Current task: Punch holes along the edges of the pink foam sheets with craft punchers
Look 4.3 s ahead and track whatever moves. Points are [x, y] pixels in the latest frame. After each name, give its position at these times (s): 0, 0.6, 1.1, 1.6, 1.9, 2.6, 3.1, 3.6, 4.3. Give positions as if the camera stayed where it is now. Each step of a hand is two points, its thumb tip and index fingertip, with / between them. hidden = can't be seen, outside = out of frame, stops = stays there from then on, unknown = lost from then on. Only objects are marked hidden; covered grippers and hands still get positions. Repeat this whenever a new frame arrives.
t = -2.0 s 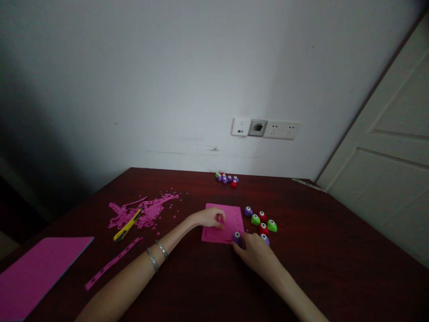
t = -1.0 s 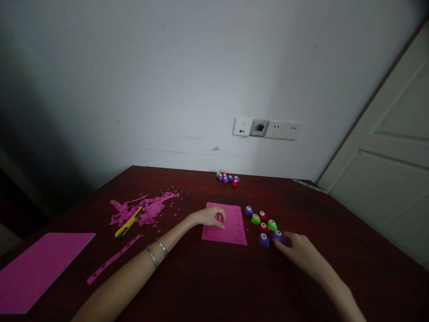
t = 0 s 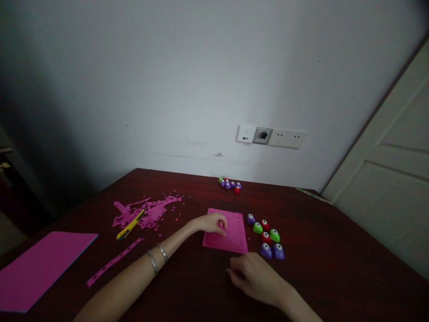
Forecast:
red craft punch: [237, 191] [237, 191] [238, 187] [238, 187] [235, 186] [222, 207] [227, 211] [233, 215] [242, 233]
left hand: [226, 237]/[226, 231] [234, 203]/[232, 202] [241, 191]/[234, 189] [239, 190]/[234, 190] [237, 190]/[232, 193] [222, 210]/[217, 213] [229, 216]/[225, 218] [225, 220]/[230, 223] [221, 234]/[228, 233]
right hand: [232, 269]/[239, 279] [230, 268]/[233, 278] [231, 267]/[234, 274] [231, 265]/[234, 274] [232, 263]/[235, 273] [233, 244]/[232, 255] [229, 225]/[228, 210] [231, 219]/[231, 213] [241, 238]/[241, 233]

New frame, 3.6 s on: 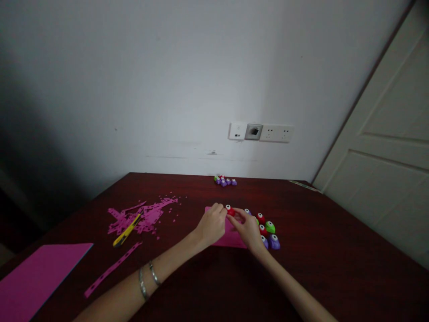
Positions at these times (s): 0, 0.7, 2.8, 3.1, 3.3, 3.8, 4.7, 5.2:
red craft punch: [229, 211] [239, 228] [239, 237] [239, 236] [239, 236] [242, 235] stops
small pink punched sheet: [229, 232] [225, 227] [224, 227] [224, 226] [223, 225] [219, 213] [221, 217] [222, 217]
left hand: [222, 217]/[227, 219] [219, 231]/[226, 229] [217, 222]/[217, 208] [218, 221]/[216, 209] [217, 211]/[215, 211] [212, 201]/[211, 203] [213, 204]/[213, 206] [214, 205]/[213, 207]
right hand: [228, 215]/[228, 209] [239, 233]/[238, 229] [241, 242]/[241, 244] [241, 242]/[242, 244] [241, 242]/[241, 244] [246, 242]/[242, 237] [242, 238]/[246, 243] [243, 239]/[246, 244]

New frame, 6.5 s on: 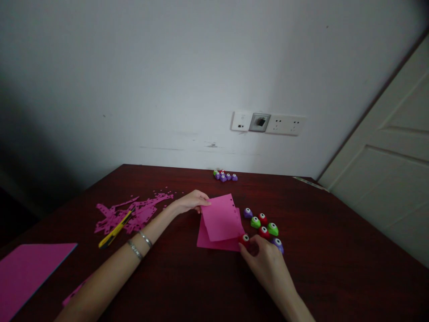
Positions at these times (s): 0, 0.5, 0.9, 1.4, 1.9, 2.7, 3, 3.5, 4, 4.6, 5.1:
red craft punch: [244, 241] [245, 241] [245, 239] [243, 240] [239, 244] [238, 245] [236, 246] [235, 245] [234, 246] [234, 246] [234, 249]
small pink punched sheet: [221, 217] [221, 218] [221, 218] [222, 220] [223, 227] [223, 227] [223, 227] hidden hidden [221, 227] [221, 227]
left hand: [212, 205]/[212, 207] [213, 205]/[212, 207] [212, 205]/[212, 207] [214, 207]/[213, 209] [218, 211]/[219, 204] [224, 249]/[231, 218] [225, 251]/[232, 219] unknown
right hand: [243, 242]/[246, 249] [243, 243]/[248, 250] [244, 242]/[248, 249] [243, 244]/[248, 251] [240, 247]/[245, 253] [242, 255]/[241, 250] [241, 253]/[239, 251] [240, 253]/[240, 254] [239, 253]/[240, 254] [239, 244]/[244, 252] [234, 235]/[251, 258]

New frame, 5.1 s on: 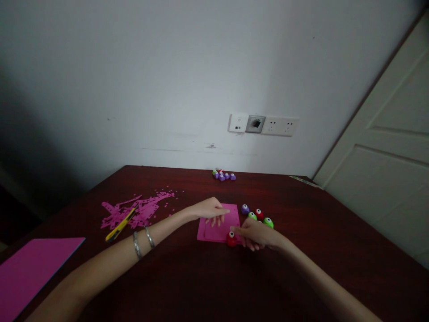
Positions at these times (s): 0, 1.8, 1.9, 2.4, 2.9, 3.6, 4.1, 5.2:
red craft punch: [231, 240] [231, 238] [231, 238] [232, 238] [231, 239] [231, 241] [231, 238] [236, 228]
small pink punched sheet: [221, 224] [221, 224] [221, 224] [221, 224] [221, 224] [221, 222] [221, 222] [223, 215]
left hand: [232, 211]/[222, 223] [240, 236]/[224, 241] [240, 235]/[224, 240] [241, 237]/[225, 241] [242, 238]/[225, 242] [224, 225]/[224, 218] [224, 231]/[223, 218] [212, 202]/[202, 214]
right hand: [231, 227]/[247, 247] [227, 237]/[239, 243] [227, 237]/[239, 243] [231, 238]/[240, 243] [231, 238]/[240, 244] [231, 232]/[240, 236] [228, 239]/[236, 243] [234, 233]/[237, 235]

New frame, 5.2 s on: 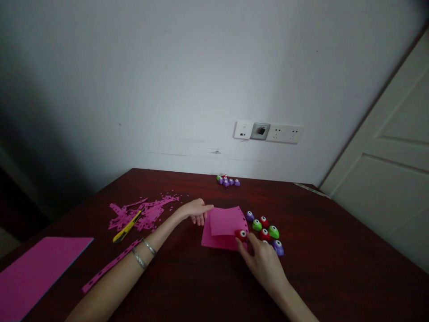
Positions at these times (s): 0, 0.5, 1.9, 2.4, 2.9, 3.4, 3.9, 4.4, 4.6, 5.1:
red craft punch: [241, 235] [242, 235] [240, 240] [272, 213] [275, 216] stops
small pink punched sheet: [227, 221] [231, 216] [229, 205] [224, 221] [224, 227] stops
left hand: [216, 207]/[206, 219] [221, 211]/[218, 213] [219, 203]/[215, 204] [214, 216]/[210, 217] [214, 222]/[210, 221] [214, 225]/[206, 226] [215, 195]/[213, 197] [221, 183]/[219, 182] stops
right hand: [238, 240]/[242, 242] [240, 240]/[243, 243] [239, 244]/[244, 250] [267, 212]/[275, 225] [272, 215]/[278, 224] [274, 214]/[283, 226] [239, 237]/[245, 247] [232, 257]/[234, 263] stops

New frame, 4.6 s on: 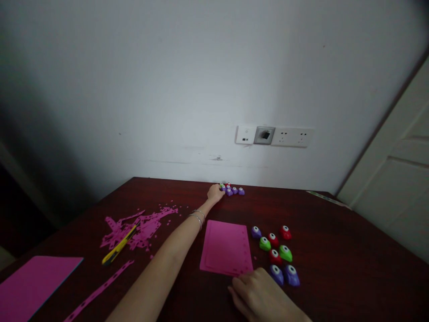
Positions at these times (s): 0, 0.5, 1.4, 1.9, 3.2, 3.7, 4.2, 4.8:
purple craft punch: [223, 190] [223, 189] [222, 204] [224, 230] [237, 240] [235, 263] stops
left hand: [224, 192]/[221, 190] [225, 192]/[222, 190] [222, 209]/[220, 205] [224, 235]/[223, 227] [217, 232]/[220, 226] [210, 229]/[213, 221] [211, 222]/[216, 224] [214, 220]/[217, 225]
right hand: [235, 289]/[238, 298] [235, 288]/[238, 296] [240, 271]/[247, 280] [239, 257]/[246, 271] [234, 236]/[240, 250] [235, 263]/[238, 272] [235, 266]/[237, 273] [235, 269]/[236, 274]

